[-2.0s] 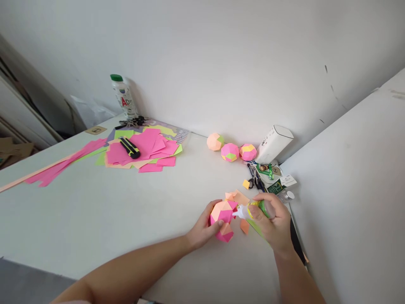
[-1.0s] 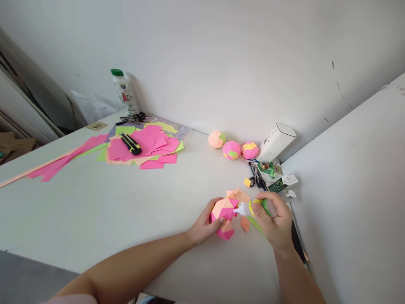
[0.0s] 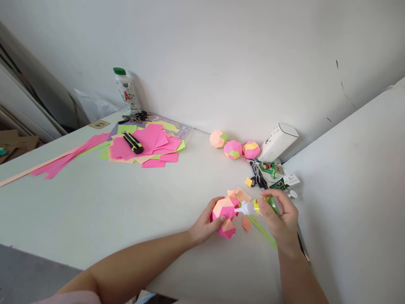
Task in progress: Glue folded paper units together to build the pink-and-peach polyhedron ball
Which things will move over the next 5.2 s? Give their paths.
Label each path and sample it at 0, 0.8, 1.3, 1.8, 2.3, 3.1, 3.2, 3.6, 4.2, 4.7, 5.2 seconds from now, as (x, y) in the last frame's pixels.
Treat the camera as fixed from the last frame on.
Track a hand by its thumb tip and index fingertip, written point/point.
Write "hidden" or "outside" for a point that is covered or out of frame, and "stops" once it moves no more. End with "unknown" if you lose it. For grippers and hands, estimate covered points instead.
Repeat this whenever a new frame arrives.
small glue bottle with white nozzle: (257, 207) (270, 210) stops
folded peach paper unit: (246, 224) (246, 224) (246, 224) (246, 224) (246, 224) (259, 227) (251, 229) (242, 226) stops
left hand: (226, 214)/(227, 201) (223, 208)/(226, 198) (221, 209)/(225, 200) (223, 210)/(227, 200) (223, 210)/(227, 200) (228, 217)/(230, 203) (229, 219)/(230, 203) (230, 224)/(232, 204) stops
right hand: (260, 199)/(261, 196) (273, 214)/(266, 210) (261, 213)/(265, 206) (261, 214)/(265, 210) (251, 222)/(254, 232) (257, 227)/(253, 222) (253, 229)/(247, 222) (247, 229)/(238, 219) (247, 230)/(237, 220) (247, 231)/(236, 221) (249, 231)/(237, 226)

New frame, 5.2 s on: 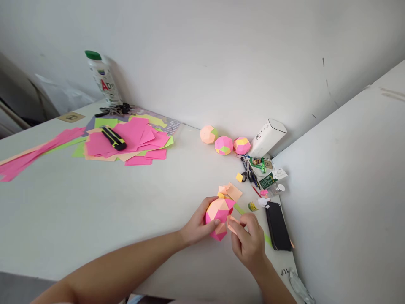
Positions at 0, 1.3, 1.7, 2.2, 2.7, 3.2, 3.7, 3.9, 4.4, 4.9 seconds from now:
unfinished pink-and-peach paper ball: (218, 219) (218, 216) (219, 219) (221, 223) (221, 223) (222, 224) stops
folded peach paper unit: (232, 224) (251, 220) (244, 221) (234, 226) (234, 226) (234, 226) (233, 226) (233, 226) stops
left hand: (220, 219)/(222, 200) (218, 212)/(219, 199) (217, 212)/(222, 202) (219, 214)/(226, 207) stops
right hand: (239, 225)/(228, 221) (248, 223)/(249, 221) (245, 222)/(241, 223) (234, 225)/(233, 228) (234, 225)/(234, 228) (234, 226)/(235, 229) (233, 225)/(233, 228) (232, 225)/(232, 230) (228, 229)/(229, 231) (230, 227)/(230, 225)

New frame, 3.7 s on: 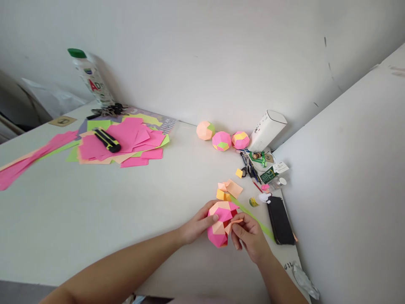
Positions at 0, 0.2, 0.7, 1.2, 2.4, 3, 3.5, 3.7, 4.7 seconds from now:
unfinished pink-and-peach paper ball: (221, 223) (222, 224) (221, 225) (221, 225) (221, 225) (223, 225) (222, 227) (220, 231) (220, 232)
folded peach paper unit: (232, 225) (232, 225) (230, 227) (230, 227) (230, 228) (231, 227) (229, 230) (227, 233) (226, 234)
left hand: (219, 214)/(226, 205) (219, 214)/(226, 205) (220, 216)/(226, 206) (219, 215)/(226, 206) (219, 217)/(225, 205) (219, 219)/(226, 205) (218, 220)/(226, 205) (222, 224)/(225, 207) (223, 226)/(225, 208)

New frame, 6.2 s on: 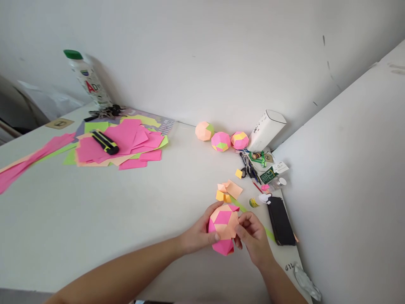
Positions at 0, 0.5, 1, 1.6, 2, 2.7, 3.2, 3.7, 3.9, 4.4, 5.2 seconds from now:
folded peach paper unit: (233, 225) (233, 224) (232, 224) (231, 220) (231, 220) (231, 219) (233, 220) (228, 226) (228, 228) (230, 234) (229, 240)
left hand: (219, 237)/(225, 202) (224, 251)/(227, 208) (224, 252)/(224, 208) (224, 247)/(226, 207) (224, 247)/(227, 206) (224, 243)/(225, 206) (223, 246)/(224, 203) (226, 258)/(228, 208) (226, 258)/(228, 210) (227, 262)/(231, 215) (227, 259)/(232, 218)
right hand: (237, 225)/(240, 226) (236, 225)/(240, 227) (234, 227)/(238, 230) (235, 227)/(235, 235) (234, 230)/(235, 237) (235, 235)/(231, 237) (232, 239)/(232, 240) (232, 243)/(230, 245) (233, 242)/(226, 241) (236, 229)/(233, 242) (232, 233)/(239, 244)

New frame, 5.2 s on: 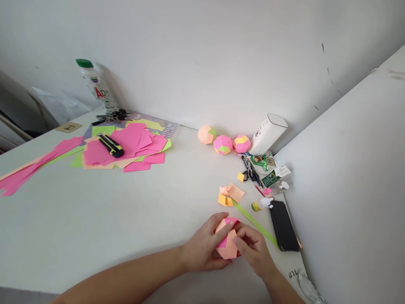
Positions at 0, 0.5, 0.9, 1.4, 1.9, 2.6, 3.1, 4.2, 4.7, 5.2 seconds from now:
unfinished pink-and-peach paper ball: (228, 239) (228, 240) (228, 240) (229, 240) (229, 239) (229, 237) (229, 237) (222, 219) (209, 201) (217, 209)
folded peach paper unit: (231, 244) (231, 245) (231, 245) (232, 247) (233, 245) (232, 240) (232, 238) (218, 229) (201, 207) (212, 218)
left hand: (229, 264)/(234, 221) (229, 265)/(235, 221) (229, 264)/(234, 221) (230, 265)/(232, 221) (230, 268)/(230, 218) (229, 264)/(229, 215) (229, 262)/(230, 214) (214, 209)/(225, 204) (197, 188)/(213, 189) (208, 197)/(224, 197)
right hand: (235, 237)/(241, 249) (233, 238)/(241, 249) (233, 238)/(241, 249) (232, 236)/(236, 245) (233, 232)/(236, 243) (236, 231)/(240, 244) (239, 227)/(238, 243) (259, 226)/(256, 225) (238, 221)/(234, 215) (268, 217)/(268, 216)

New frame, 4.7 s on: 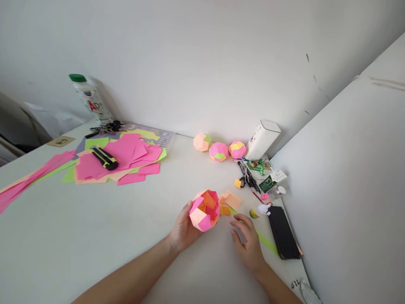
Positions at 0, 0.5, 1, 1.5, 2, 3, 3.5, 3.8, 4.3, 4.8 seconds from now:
unfinished pink-and-peach paper ball: (204, 211) (213, 219) (215, 223) (214, 220) (213, 219) (216, 228) (216, 229) (216, 230) (215, 232) (214, 234)
small glue bottle with white nozzle: (259, 211) (259, 211) (260, 212) (264, 215) (247, 215) (244, 218) (243, 215) (243, 215) (243, 213) (244, 211)
folded peach paper unit: (197, 218) (208, 230) (214, 236) (215, 233) (215, 231) (215, 244) (214, 246) (214, 246) stops
left hand: (193, 198)/(209, 198) (203, 208)/(220, 207) (209, 215)/(220, 207) (210, 214)/(216, 202) (209, 212)/(215, 201) (213, 223)/(220, 209) unknown
right hand: (235, 230)/(231, 224) (265, 224)/(266, 224) (252, 212)/(258, 204) (263, 220)/(265, 207) (244, 210)/(249, 207) (239, 211)/(246, 214) (239, 202)/(245, 211) (239, 201)/(242, 212) (240, 199)/(243, 209) (242, 198)/(245, 207)

